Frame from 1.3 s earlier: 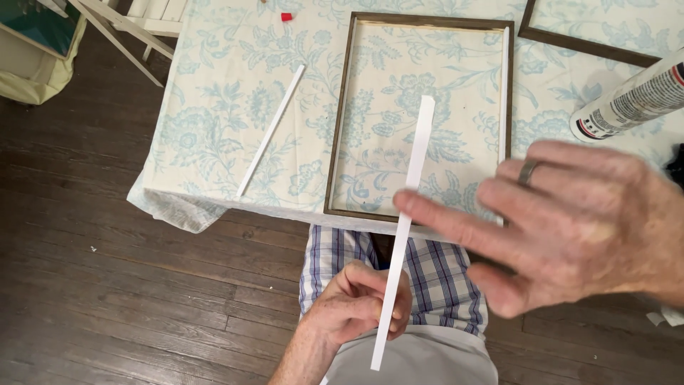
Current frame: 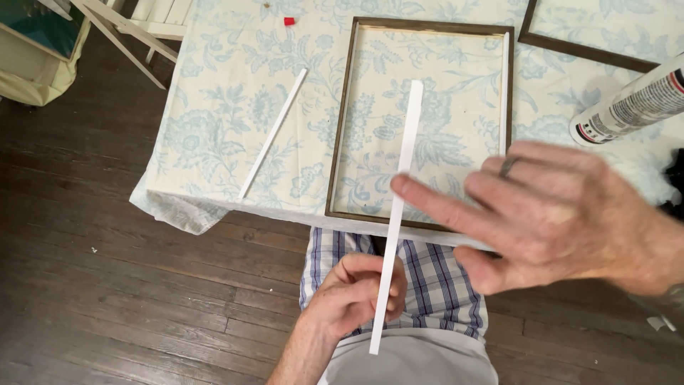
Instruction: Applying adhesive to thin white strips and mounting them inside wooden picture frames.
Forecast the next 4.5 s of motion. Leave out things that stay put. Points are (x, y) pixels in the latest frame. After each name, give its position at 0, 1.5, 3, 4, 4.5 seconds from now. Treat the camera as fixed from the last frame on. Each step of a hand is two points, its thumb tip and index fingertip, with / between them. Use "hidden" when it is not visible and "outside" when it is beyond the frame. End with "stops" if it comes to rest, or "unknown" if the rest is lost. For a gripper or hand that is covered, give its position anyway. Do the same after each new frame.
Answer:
thin white strip: (395, 216) (360, 179) (398, 178) (404, 209) (429, 213)
left hand: (379, 286)/(392, 269) (375, 238)/(368, 211) (386, 251)/(395, 223) (374, 201)/(386, 190) (288, 202)/(302, 197)
right hand: (451, 263)/(406, 188) (431, 338)/(389, 286) (529, 345)/(475, 253) (479, 217)/(451, 162) (508, 216)/(486, 158)

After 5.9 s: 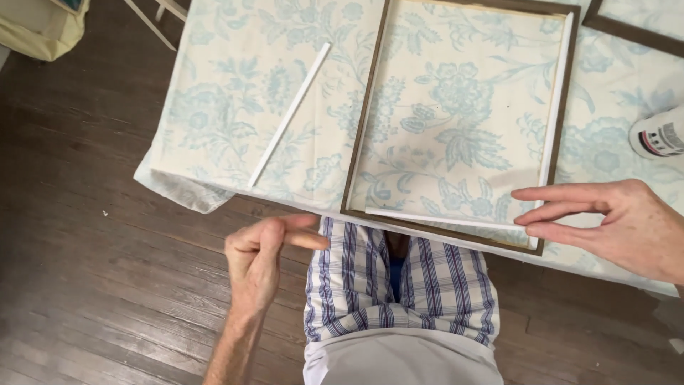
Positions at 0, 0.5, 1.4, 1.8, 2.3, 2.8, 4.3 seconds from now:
thin white strip: (451, 220) (454, 213) (447, 210) (435, 215) (444, 216) (439, 219) (447, 218)
left hand: (279, 219)/(309, 236) (360, 226)/(363, 179) (362, 211)/(369, 173) (361, 224)/(365, 186) (394, 231)/(393, 201) (447, 229)/(463, 217) (451, 218)/(458, 218)
right hand: (535, 239)/(513, 196) (510, 231)/(486, 191) (501, 229)/(474, 190) (486, 223)/(467, 194) (478, 227)/(463, 202) (474, 231)/(467, 209) (525, 239)/(512, 215)

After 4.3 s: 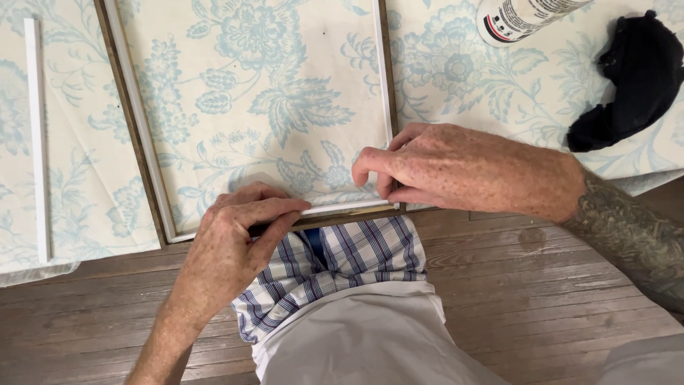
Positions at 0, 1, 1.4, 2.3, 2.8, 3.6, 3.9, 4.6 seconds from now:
thin white strip: (294, 216) (295, 215) (295, 216) (302, 219) (312, 213) (306, 209) (295, 210) (285, 211)
left hand: (299, 214)/(310, 208) (300, 218)/(313, 207) (301, 219)/(314, 208) (306, 230)/(311, 210) (314, 220)/(322, 197) (224, 226)/(199, 201) (211, 226)/(196, 201) (190, 222)/(190, 210)
right hand: (390, 203)/(365, 185) (388, 211)/(371, 193) (390, 207)/(370, 194) (372, 222)/(351, 201) (390, 212)/(367, 184) (370, 220)/(347, 187) (312, 224)/(296, 197) (268, 234)/(239, 198)

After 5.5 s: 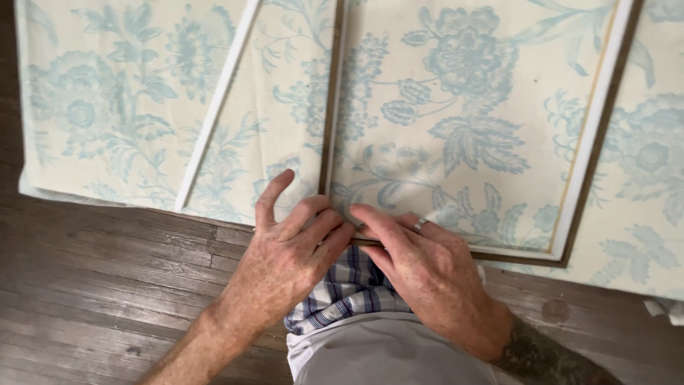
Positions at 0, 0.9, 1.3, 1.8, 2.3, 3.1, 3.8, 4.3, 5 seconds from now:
thin white strip: (447, 245) (442, 245) (441, 242) (433, 245) (421, 244) (456, 285) (471, 182) (508, 196) hidden
wooden picture frame: (470, 88) (470, 88) (470, 88) (470, 88) (470, 88) (459, 67) (616, 168) (599, 124) (553, 116)
black cloth: outside outside outside outside outside outside (584, 121) (603, 126) (617, 142)
left hand: (340, 227)/(345, 223) (355, 238)/(349, 223) (350, 237)/(348, 227) (347, 239)/(350, 227) (329, 187)/(302, 138) (243, 153)/(205, 97) (402, 274)/(398, 291) (421, 302)/(428, 303) (431, 279)/(423, 257)
right hand: (362, 251)/(354, 209) (366, 250)/(358, 207) (368, 252)/(361, 211) (507, 262)/(522, 229) outside outside (541, 104)/(566, 84) (571, 121)/(587, 95) (571, 121)/(595, 109)

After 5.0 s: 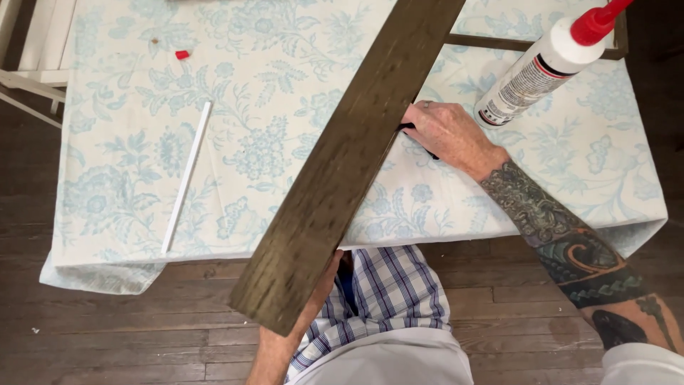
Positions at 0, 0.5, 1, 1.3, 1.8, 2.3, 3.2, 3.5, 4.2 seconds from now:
wooden picture frame: (369, 123) (369, 124) (366, 113) (362, 113) (347, 113) (347, 120) (350, 116) (342, 124) (301, 123)
black cloth: (411, 128) (392, 157) (383, 178) (372, 208) (358, 218) (390, 139) (354, 217) stops
left hand: (338, 240)/(328, 225) (338, 241)/(334, 233) (336, 250)/(333, 244) (336, 250)/(334, 243) (338, 253)/(320, 203) (339, 255)/(325, 211) (340, 245)/(328, 232) (331, 254)/(322, 212) (330, 256)/(320, 224)
right hand: (405, 131)/(406, 120) (386, 161)/(397, 159) (363, 203)/(372, 205) (341, 235)/(344, 235) (341, 240)/(328, 232) (396, 148)/(386, 133) (340, 244)/(325, 237) (340, 248)/(326, 236) (334, 247)/(334, 244)

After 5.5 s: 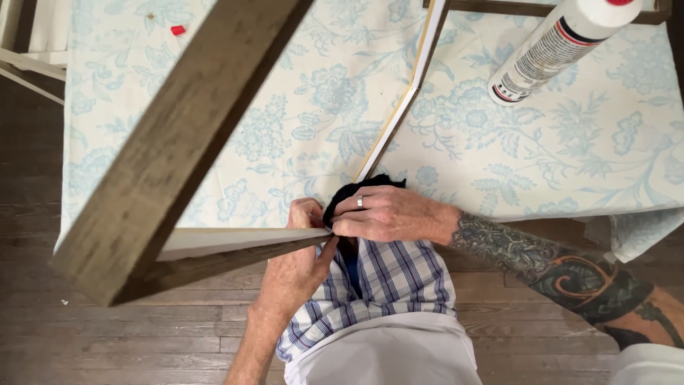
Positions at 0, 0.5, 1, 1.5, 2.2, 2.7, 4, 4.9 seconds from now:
thin white strip: (371, 164) (374, 158) (372, 161) (341, 160) (330, 158) (333, 155) (352, 151) (345, 158)
wooden picture frame: (299, 102) (306, 109) (281, 90) (241, 69) (261, 82) (263, 78) (363, 45) (363, 46)
black cloth: (356, 195) (369, 162) (418, 90) (576, 145) (557, 138) (433, 115) (392, 114) (389, 123)
left hand: (333, 238)/(321, 220) (334, 240)/(326, 212) (336, 240)/(325, 207) (282, 226)/(264, 189) (273, 220)/(256, 179) (274, 222)/(255, 172) (296, 211)/(285, 196) (295, 211)/(281, 190)
right hand: (339, 234)/(342, 231) (372, 179)/(371, 175) (421, 103)/(415, 101) (578, 130)/(593, 115) (557, 141)/(561, 127) (426, 114)/(428, 103) (395, 135)/(386, 120) (385, 151)/(373, 137)

